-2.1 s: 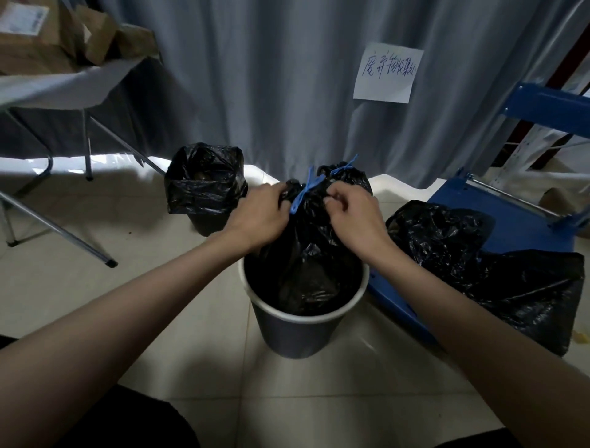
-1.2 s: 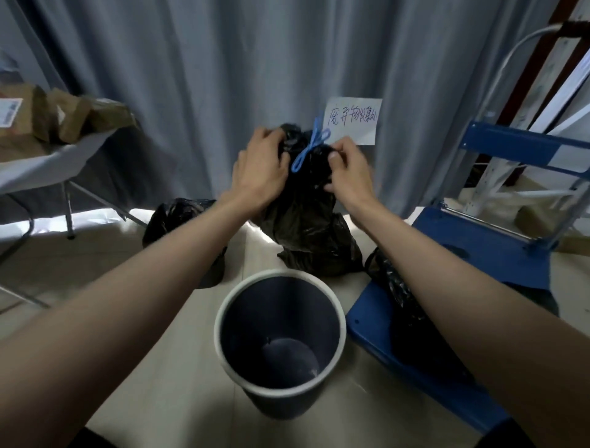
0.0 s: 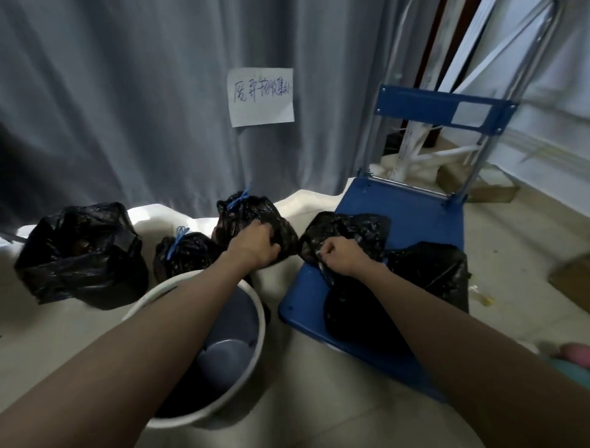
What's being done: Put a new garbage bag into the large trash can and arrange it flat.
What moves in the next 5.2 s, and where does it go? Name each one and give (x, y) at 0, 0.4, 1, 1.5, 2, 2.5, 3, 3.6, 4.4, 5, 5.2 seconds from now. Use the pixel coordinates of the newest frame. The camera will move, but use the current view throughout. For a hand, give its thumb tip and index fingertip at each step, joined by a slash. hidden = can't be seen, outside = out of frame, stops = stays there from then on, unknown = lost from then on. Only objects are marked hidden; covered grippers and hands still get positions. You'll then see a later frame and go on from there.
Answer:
empty black garbage bag: (346, 236) (353, 250) (364, 247) (307, 162) (151, 301) (174, 382) (167, 375) (160, 362) (188, 337) stops
left hand: (277, 244)/(270, 236) (345, 292)/(338, 280) (373, 230)/(364, 220) (262, 129)/(252, 122) (103, 257)/(109, 258) (168, 346)/(176, 335) (169, 331)/(160, 323) (145, 310)/(128, 310) (127, 296)/(139, 283) (139, 299)/(126, 302) (137, 304)/(129, 302)
right hand: (324, 254)/(321, 259) (369, 291)/(366, 275) (369, 262)/(380, 232) (331, 165)/(332, 156) (185, 215)/(186, 225) (213, 367)/(213, 348) (216, 309)/(213, 272) (192, 312)/(202, 288) (251, 273)/(230, 267) (254, 278)/(244, 281) (255, 281)/(246, 286)

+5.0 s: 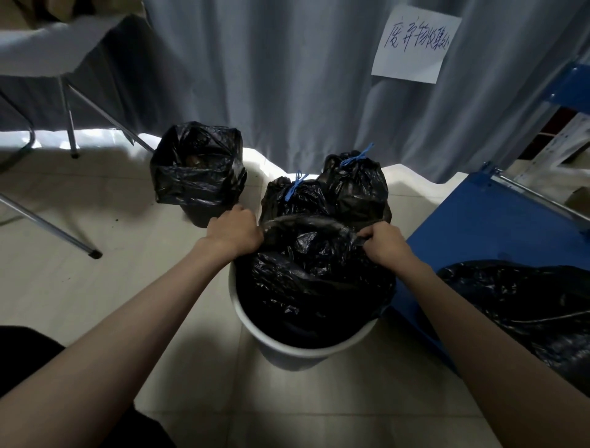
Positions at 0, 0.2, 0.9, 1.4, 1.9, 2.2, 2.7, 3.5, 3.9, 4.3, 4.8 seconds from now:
empty black garbage bag: (309, 277) (308, 276) (312, 274) (313, 262) (313, 271) (311, 267) (311, 267) (315, 267) (308, 269) stops
left hand: (261, 224)/(244, 223) (260, 228)/(250, 223) (283, 273)/(290, 270) (337, 312)/(310, 272) (322, 270)/(320, 267) (322, 328)/(316, 314) (327, 340)/(334, 316) (266, 320)/(266, 304) (239, 322)/(258, 306) (230, 249)/(231, 249) (228, 273)/(230, 264)
right hand: (371, 241)/(356, 240) (375, 244)/(361, 246) (379, 250)/(374, 246) (375, 249)/(363, 230) (376, 259)/(352, 237) (377, 308)/(383, 302) (386, 314)/(379, 308) (333, 344)/(329, 328) (331, 353)/(327, 350) (331, 306)/(339, 305) (372, 290)/(379, 256)

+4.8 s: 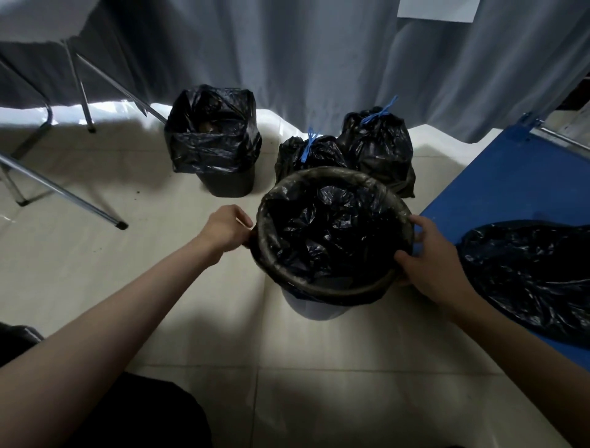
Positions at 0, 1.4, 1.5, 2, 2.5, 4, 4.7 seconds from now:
empty black garbage bag: (332, 234) (266, 256) (268, 255) (346, 194) (349, 199) (321, 212) (327, 218)
large round gray trash can: (321, 303) (303, 343) (303, 341) (349, 271) (358, 280) (340, 301) (343, 301)
left hand: (249, 237)/(251, 228) (335, 311)/(330, 295) (336, 307)/(328, 294) (332, 249)/(352, 244) (351, 255)/(360, 247) (332, 279)/(342, 271) (326, 283)/(339, 279)
right hand: (397, 251)/(405, 216) (348, 254)/(345, 260) (349, 252)/(345, 257) (382, 242)/(385, 241) (401, 255)/(405, 257) (376, 240)/(376, 241) (400, 235)/(408, 241)

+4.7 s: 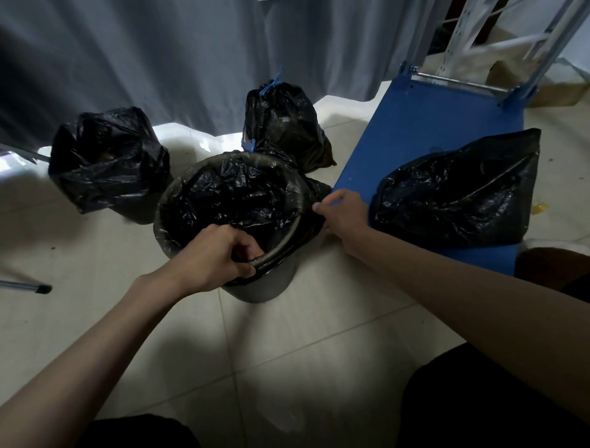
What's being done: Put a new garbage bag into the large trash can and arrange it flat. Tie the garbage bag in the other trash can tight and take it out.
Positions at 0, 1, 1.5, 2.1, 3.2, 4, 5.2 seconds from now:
empty black garbage bag: (236, 211) (234, 224) (235, 231) (242, 244) (148, 271) (86, 257) (75, 210)
large round gray trash can: (260, 282) (254, 308) (253, 312) (254, 315) (199, 333) (154, 310) (116, 272)
left hand: (251, 272)/(261, 263) (281, 277)/(283, 267) (300, 276)/(283, 275) (228, 246)/(217, 229) (143, 296)/(74, 260) (77, 311)/(8, 277) outside
right hand: (314, 204)/(320, 207) (304, 202)/(302, 219) (320, 213)/(315, 221) (296, 201)/(286, 186) (195, 287)/(190, 226) (150, 258)/(145, 205) outside

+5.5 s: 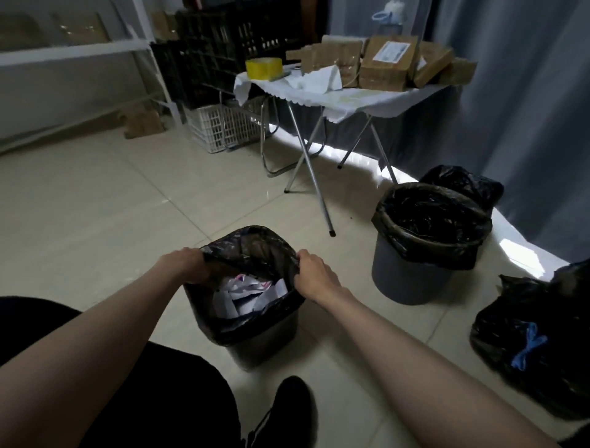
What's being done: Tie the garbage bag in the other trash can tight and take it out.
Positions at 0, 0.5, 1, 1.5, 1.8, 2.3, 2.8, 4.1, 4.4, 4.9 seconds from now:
small rectangular gray trash can: (261, 344) (295, 350) (402, 398) outside outside outside stops
black garbage bag holding paper scraps: (247, 286) (291, 288) (412, 329) (551, 394) (579, 410) (573, 400) (582, 397) outside outside outside
left hand: (214, 270)/(197, 259) (259, 262)/(249, 253) (369, 286)/(361, 269) (484, 325)/(480, 305) (506, 329)/(509, 310) (525, 298)/(498, 302) (523, 300)/(518, 300) (588, 338)/outside (566, 334)/(561, 320) (536, 295)/(544, 286)
right hand: (298, 273)/(300, 258) (352, 284)/(349, 263) (475, 346)/(480, 316) outside outside outside outside outside outside outside

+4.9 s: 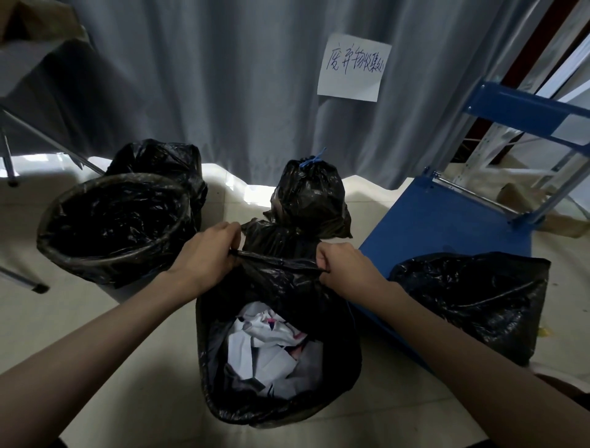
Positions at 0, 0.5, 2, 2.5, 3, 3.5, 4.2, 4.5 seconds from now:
black garbage bag holding paper scraps: (277, 340) (278, 336) (277, 308) (272, 298) (266, 302) (263, 298) (266, 296) (271, 300)
left hand: (236, 253)/(234, 244) (216, 252)/(216, 244) (211, 292)/(201, 300) (190, 287)/(180, 275) (269, 315)/(251, 316) (293, 333)/(273, 343) (252, 338)/(264, 319) (238, 345)/(243, 328)
right hand: (330, 272)/(327, 268) (330, 271)/(328, 267) (332, 315)/(345, 313) (341, 312)/(351, 303) (342, 314)/(315, 312) (310, 316)/(323, 326) (336, 306)/(344, 310) (312, 331)/(314, 325)

